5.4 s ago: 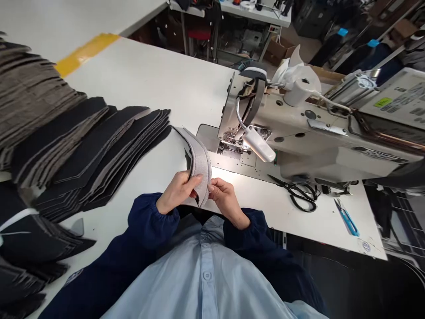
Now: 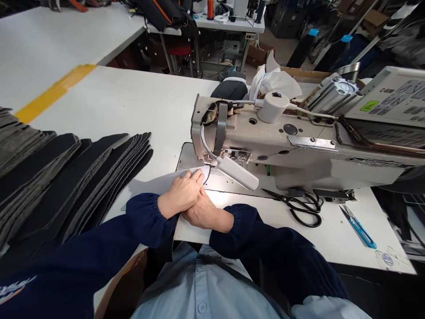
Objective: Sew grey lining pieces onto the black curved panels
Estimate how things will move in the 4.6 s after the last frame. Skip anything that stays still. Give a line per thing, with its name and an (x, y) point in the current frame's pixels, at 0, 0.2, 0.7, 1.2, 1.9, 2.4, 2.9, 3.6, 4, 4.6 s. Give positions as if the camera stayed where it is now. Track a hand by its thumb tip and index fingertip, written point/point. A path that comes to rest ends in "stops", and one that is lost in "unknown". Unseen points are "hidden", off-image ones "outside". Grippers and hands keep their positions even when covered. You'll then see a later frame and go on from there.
narrow curved black strip: (173, 223) (173, 225) (168, 224) (172, 228) (189, 227) (194, 216) (199, 197) (203, 196) (203, 198) (199, 188)
wide curved grey-backed panel: (166, 183) (168, 183) (171, 180) (173, 180) (175, 177) (175, 175) (179, 170) (191, 164) (191, 164) (190, 156)
left hand: (195, 186)/(204, 178) (197, 186)/(204, 178) (183, 191)/(200, 185) (187, 189)/(199, 182) (195, 183)/(202, 173) (195, 177)/(200, 170) (182, 179)/(191, 179) (188, 193)/(196, 194) (187, 195)/(201, 192) (194, 180)/(201, 187)
right hand: (181, 210)/(180, 204) (181, 211)/(181, 205) (180, 209)/(178, 197) (180, 220)/(176, 206) (192, 226)/(189, 209) (195, 225)/(192, 206) (195, 223)/(196, 201) (201, 220)/(198, 222) (195, 224)/(192, 220) (189, 210)/(190, 197)

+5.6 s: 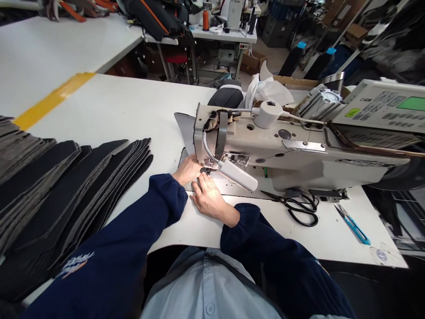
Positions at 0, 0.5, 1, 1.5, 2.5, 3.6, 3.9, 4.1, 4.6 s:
narrow curved black strip: (205, 171) (193, 149) (193, 174) (174, 190) (173, 180) (180, 176) stops
wide curved grey-backed panel: (189, 139) (188, 135) (167, 165) (160, 230) (164, 226) (171, 219) (171, 219) (170, 221) (175, 194)
narrow curved grey-backed strip: hidden hidden (16, 194) (45, 181) (178, 230) (184, 225) (185, 223) (187, 222) (196, 206)
left hand: (200, 166)/(199, 170) (189, 158)/(196, 156) (181, 174)/(182, 176) (79, 177)/(75, 183) (187, 197)/(187, 200) (200, 188)/(205, 179) (201, 187)/(206, 179) (188, 194)/(204, 189) (179, 227)/(198, 217)
right hand: (191, 195)/(194, 182) (192, 196)/(193, 184) (195, 196)/(187, 188) (185, 219)/(176, 223) (186, 229)/(185, 225) (194, 228)/(193, 228) (196, 227)/(193, 229) (196, 229)/(194, 230) (192, 243)/(191, 242)

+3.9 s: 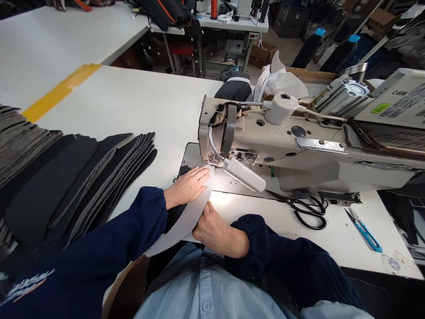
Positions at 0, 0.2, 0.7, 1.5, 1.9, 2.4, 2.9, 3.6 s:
narrow curved black strip: (184, 172) (184, 172) (186, 171) (189, 147) (189, 137) (187, 128) (178, 121) (163, 118)
wide curved grey-backed panel: (174, 214) (173, 216) (178, 190) (182, 166) (185, 159) (187, 151) (186, 149) (183, 145)
narrow curved grey-backed strip: (188, 219) (190, 218) (199, 202) (202, 181) (204, 175) (204, 173) (202, 160) (187, 118)
left hand: (204, 184)/(210, 176) (191, 190)/(207, 186) (181, 223)/(200, 214) (195, 184)/(205, 183) (189, 184)/(206, 182) (192, 179)/(206, 177) (199, 179)/(201, 182) (208, 177)/(205, 179)
right hand: (198, 224)/(196, 225) (198, 225)/(197, 226) (194, 239)/(193, 238) (204, 205)/(200, 206) (207, 194)/(204, 198) (201, 195)/(199, 194) (200, 197)/(197, 196) (199, 191)/(200, 195)

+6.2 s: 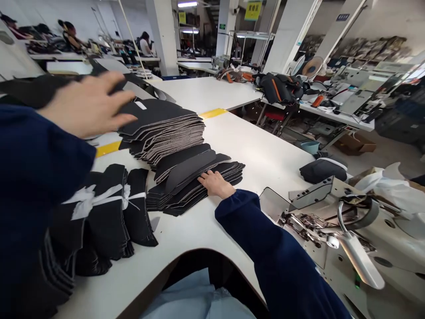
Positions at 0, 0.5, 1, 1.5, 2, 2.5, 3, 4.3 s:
narrow curved black strip: (203, 185) (201, 188) (215, 229) (234, 235) (233, 239) (228, 243) (227, 244) (250, 258)
wide curved grey-backed panel: (156, 113) (160, 109) (172, 111) (228, 182) (243, 199) (247, 202) (250, 203) (255, 205)
left hand: (145, 113)/(139, 100) (176, 126)/(171, 117) (187, 115)/(165, 117) (237, 173)/(245, 173) (251, 219)/(265, 219) (261, 226)/(273, 222) (266, 228)/(276, 225) (265, 225)/(275, 221)
right hand: (208, 188)/(198, 180) (210, 187)/(203, 183) (225, 226)/(221, 216) (239, 239)/(240, 221) (242, 239)/(245, 223) (244, 237)/(246, 227) (245, 237)/(244, 231) (257, 253)/(259, 236)

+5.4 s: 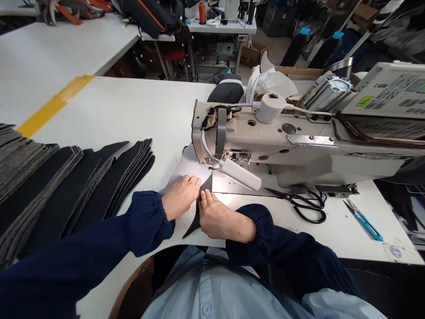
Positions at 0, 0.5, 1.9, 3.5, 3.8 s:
narrow curved black strip: (202, 202) (205, 195) (206, 174) (188, 191) (183, 186)
wide curved grey-backed panel: (188, 168) (192, 165) (189, 138) (169, 216) (161, 226)
left hand: (184, 194)/(195, 187) (195, 193)/(202, 192) (203, 171)/(206, 176) (173, 199)/(165, 208) (45, 183)/(38, 187)
right hand: (201, 217)/(198, 200) (203, 219)/(200, 215) (194, 197)/(196, 183) (182, 220)/(173, 221) (187, 222)/(177, 225)

